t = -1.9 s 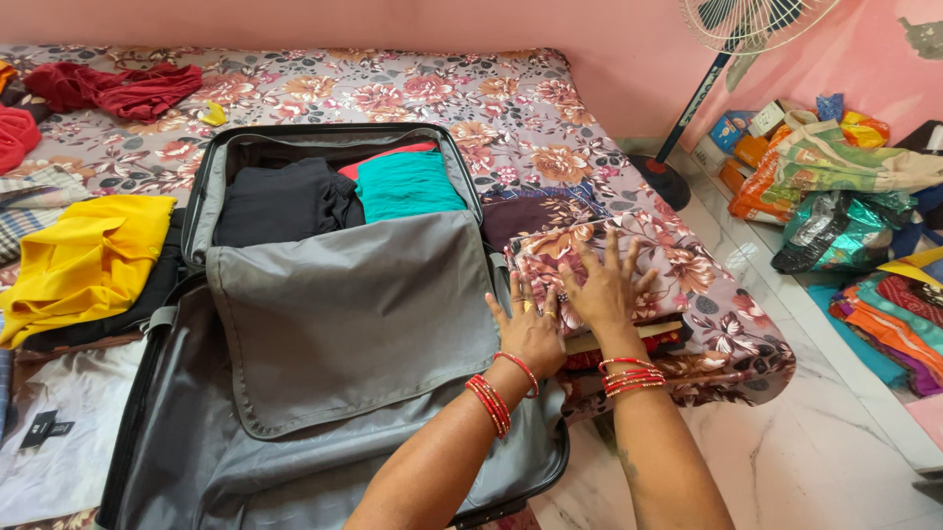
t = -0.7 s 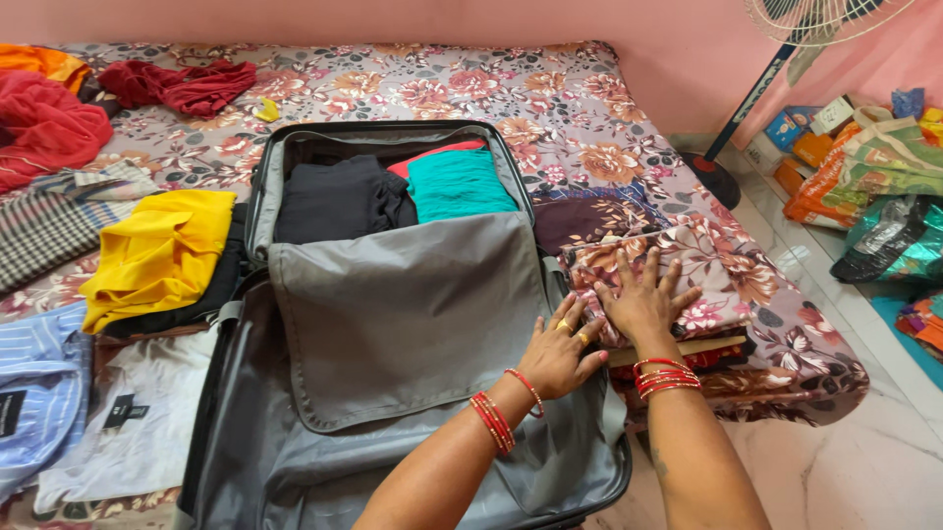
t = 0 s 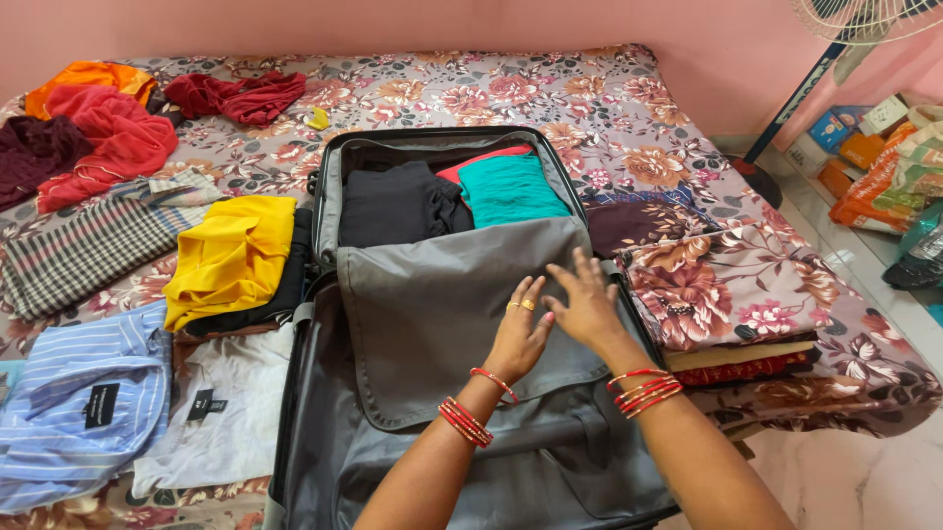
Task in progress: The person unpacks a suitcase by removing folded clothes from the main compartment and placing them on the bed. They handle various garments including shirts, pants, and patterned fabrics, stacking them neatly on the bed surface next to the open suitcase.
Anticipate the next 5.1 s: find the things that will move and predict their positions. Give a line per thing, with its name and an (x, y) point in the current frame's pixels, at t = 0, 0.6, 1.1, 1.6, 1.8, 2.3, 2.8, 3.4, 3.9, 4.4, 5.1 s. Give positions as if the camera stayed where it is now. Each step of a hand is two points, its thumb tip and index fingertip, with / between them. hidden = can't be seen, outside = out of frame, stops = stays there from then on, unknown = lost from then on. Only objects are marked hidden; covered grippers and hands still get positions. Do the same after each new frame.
black folded shorts: (398, 205) (398, 205) (398, 205) (398, 205) (398, 205) (395, 195) (391, 194) (398, 198) (380, 189) (390, 195) (400, 195)
left hand: (553, 316)/(542, 277) (456, 293)/(444, 255) (425, 298)/(423, 270) (423, 296)/(414, 262) (422, 293)/(411, 261) (422, 297)/(413, 266) (432, 300)/(412, 264) (434, 300)/(412, 260) stops
right hand: (547, 303)/(552, 267) (467, 279)/(457, 266) (429, 248)/(414, 238) (421, 261)/(417, 231) (415, 256)/(412, 235) (415, 267)/(402, 232) (407, 247)/(408, 240) (433, 213)/(434, 211) (382, 242)/(372, 226) (379, 245)/(354, 229) (454, 193)/(451, 185)

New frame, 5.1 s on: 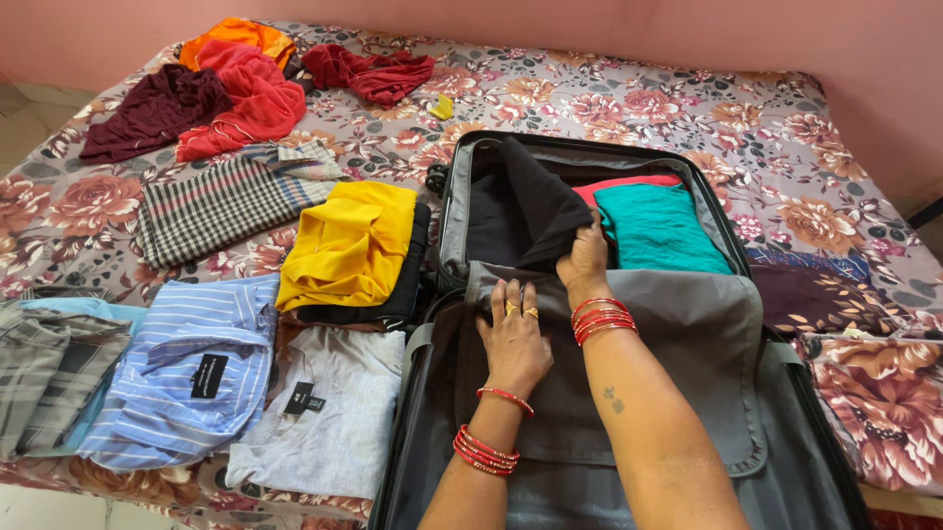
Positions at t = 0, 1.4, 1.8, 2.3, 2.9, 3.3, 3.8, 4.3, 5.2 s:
black folded shorts: (530, 209) (544, 314) (582, 339) (707, 429) (777, 421) (747, 412) (730, 415) (645, 401) (680, 434)
left hand: (545, 339)/(528, 285) (494, 317)/(528, 294) (540, 317)/(587, 299) (606, 344)/(669, 347) (709, 446)/(658, 357) (597, 361)/(643, 366) (586, 356)/(633, 362) (562, 362)/(602, 352) (593, 391)/(624, 379)
right hand: (577, 211)/(576, 201) (613, 431)/(603, 431) (707, 407)/(703, 407) (732, 380)/(711, 364) (773, 377)/(735, 351) (801, 373)/(751, 342) (850, 354)/(782, 310) (613, 478)/(599, 389) (716, 384)/(665, 349)

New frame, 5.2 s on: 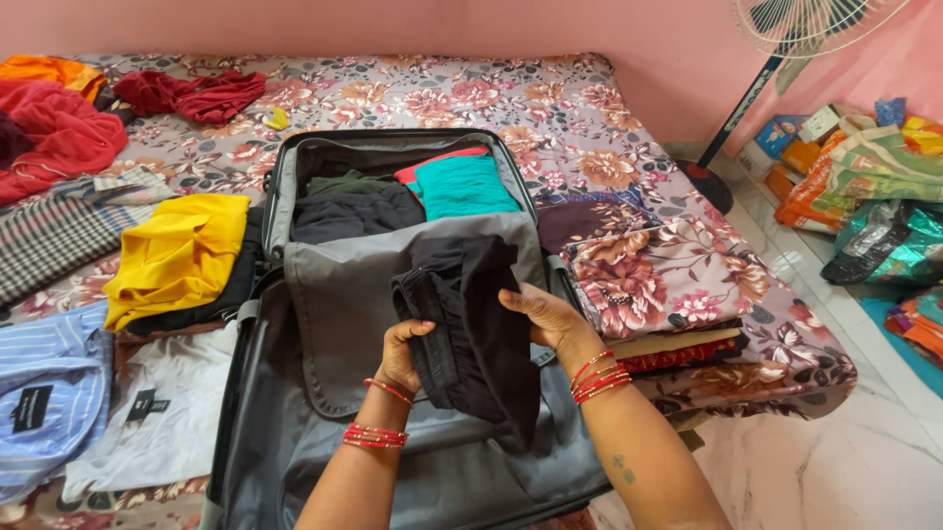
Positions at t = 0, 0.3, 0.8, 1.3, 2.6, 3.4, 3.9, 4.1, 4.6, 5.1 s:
black folded shorts: (471, 331) (488, 304) (573, 189) (612, 222) stops
left hand: (427, 327)/(452, 312) (430, 290)/(453, 290) (469, 223)/(499, 198) (574, 226)/(556, 203) (587, 271)/(583, 256) (527, 312)/(525, 283) (468, 358)/(466, 322) (458, 372)/(452, 335) (453, 382)/(449, 345) (449, 384)/(446, 339)
right hand: (505, 294)/(479, 283) (513, 273)/(504, 247) (611, 173)/(617, 156) (629, 237)/(643, 233) (593, 242)/(608, 222) (535, 273)/(543, 249) (472, 345)/(473, 310) (459, 361)/(460, 326) (460, 387)/(455, 347) (463, 396)/(451, 351)

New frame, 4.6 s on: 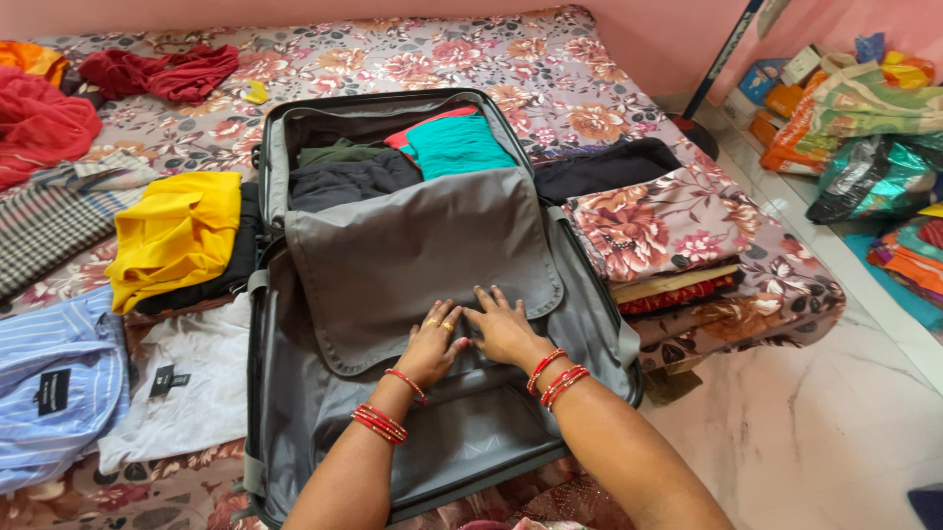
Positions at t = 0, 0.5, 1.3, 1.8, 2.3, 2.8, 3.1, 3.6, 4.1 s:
left hand: (465, 342)/(459, 308) (462, 344)/(455, 302) (421, 308)/(402, 269) (415, 296)/(386, 252) (418, 293)/(385, 250) (418, 294)/(384, 251) (420, 294)/(385, 249) stops
right hand: (473, 346)/(464, 309) (476, 354)/(461, 313) (415, 270)/(409, 264) (388, 217)/(375, 207) (372, 218)/(363, 214) (403, 231)/(382, 228) (401, 224)/(380, 194) (392, 225)/(392, 205) (408, 229)/(388, 231)

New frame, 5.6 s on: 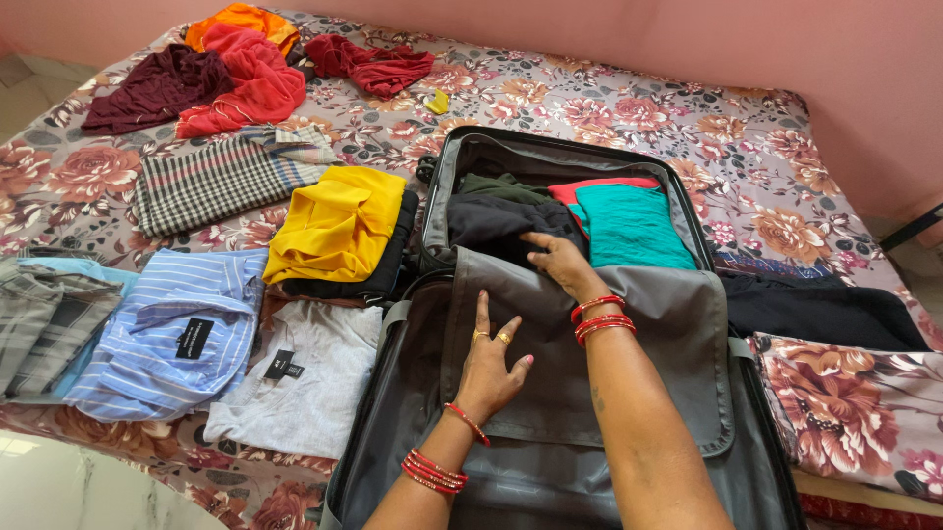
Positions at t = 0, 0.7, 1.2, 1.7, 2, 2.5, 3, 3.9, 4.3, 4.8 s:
dark charcoal folded pants: (511, 225) (520, 214) (543, 193) (652, 201) (769, 279) (520, 428) (559, 422) (643, 404) (742, 360) (848, 285)
left hand: (532, 360)/(520, 322) (532, 362)/(520, 321) (531, 363)/(521, 321) (551, 375)/(547, 328) (570, 370)/(572, 333) (516, 361)/(587, 349) (488, 365)/(561, 337) (522, 334)/(598, 340) (642, 363)/(636, 291) (744, 311)/(758, 246)
right hand: (527, 258)/(521, 236) (546, 245)/(563, 236) (576, 226)/(586, 213) (721, 209)/(723, 195) (821, 234)/(825, 230) (584, 447)/(550, 395) (627, 404)/(642, 371) (737, 404)/(758, 349) (809, 361)/(832, 303) (906, 294)/outside

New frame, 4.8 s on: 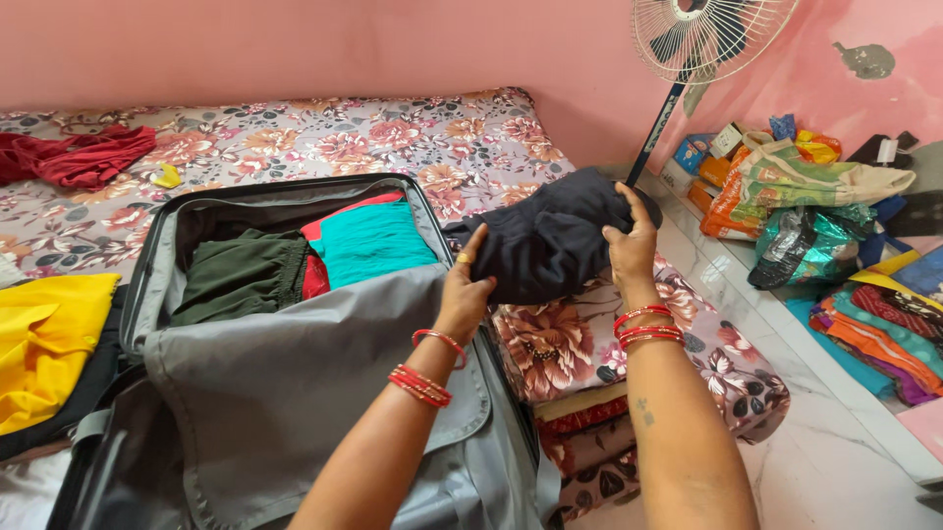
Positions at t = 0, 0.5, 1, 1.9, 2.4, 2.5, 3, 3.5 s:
dark charcoal folded pants: (553, 238) (535, 262) stops
left hand: (495, 286)/(485, 227) (488, 316)/(487, 276) (504, 329)/(497, 299) (512, 353)/(503, 322) (477, 404)/(476, 365) (472, 404)/(470, 366) (489, 408)/(488, 371) (486, 396)/(484, 364)
right hand: (602, 232)/(616, 187) (521, 267)/(526, 250) (505, 296)/(504, 273) (503, 319)/(501, 290) (493, 329)/(490, 294) (492, 329)/(485, 295) (507, 338)/(488, 314) (509, 342)/(495, 329)

